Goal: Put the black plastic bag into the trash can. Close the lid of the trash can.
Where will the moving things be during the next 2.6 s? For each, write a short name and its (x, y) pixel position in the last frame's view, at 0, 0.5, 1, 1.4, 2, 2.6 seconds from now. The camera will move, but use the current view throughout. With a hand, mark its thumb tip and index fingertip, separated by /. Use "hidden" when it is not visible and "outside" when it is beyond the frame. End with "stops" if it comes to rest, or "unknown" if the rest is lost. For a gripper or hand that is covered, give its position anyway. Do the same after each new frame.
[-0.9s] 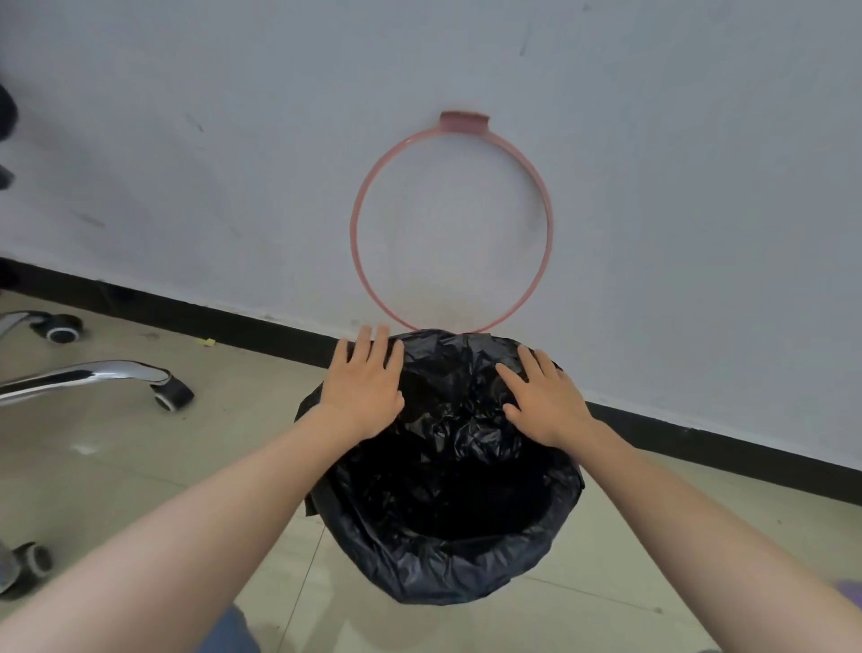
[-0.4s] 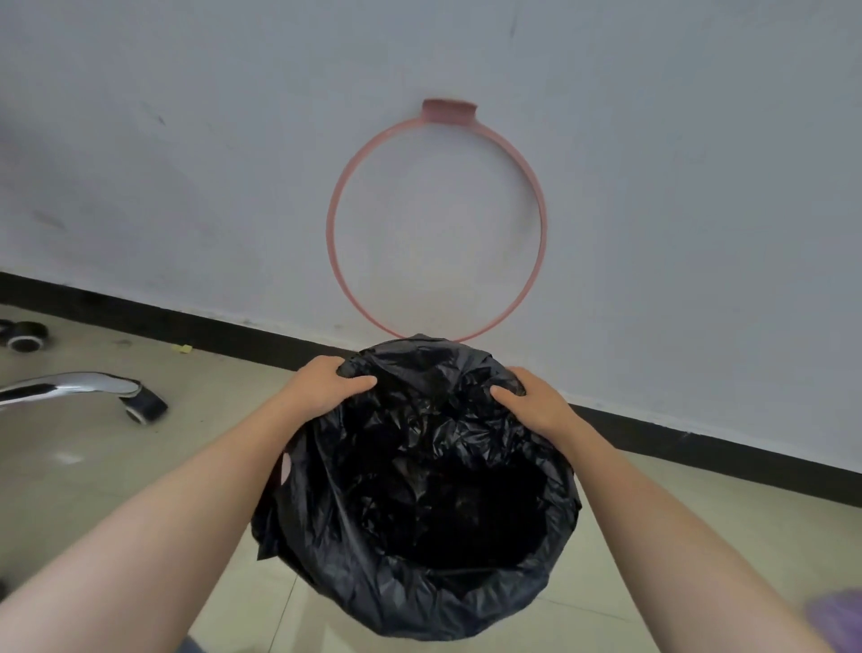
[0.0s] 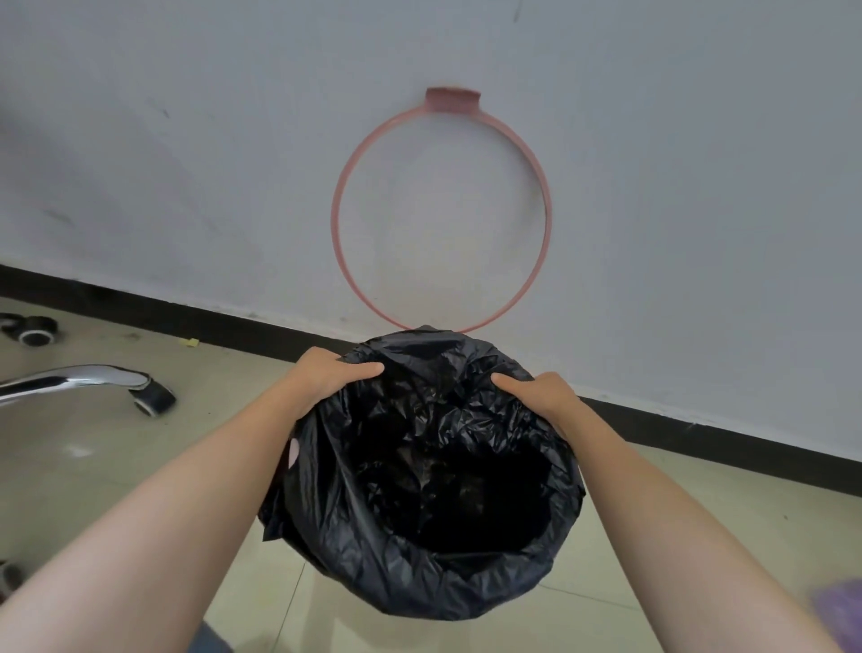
pink ring lid of the trash can: (442, 221) (442, 221) (442, 221) (442, 221) (442, 219) (432, 457)
left hand: (385, 366)/(360, 381) (366, 544)/(370, 474) (341, 543)/(348, 415) (377, 494)/(383, 423) (383, 512)/(387, 421) (301, 421)/(291, 382)
right hand: (484, 372)/(513, 407) (476, 571)/(483, 535) (483, 543)/(485, 492) (494, 252)/(520, 191) (496, 163)/(529, 117) (493, 536)/(465, 466)

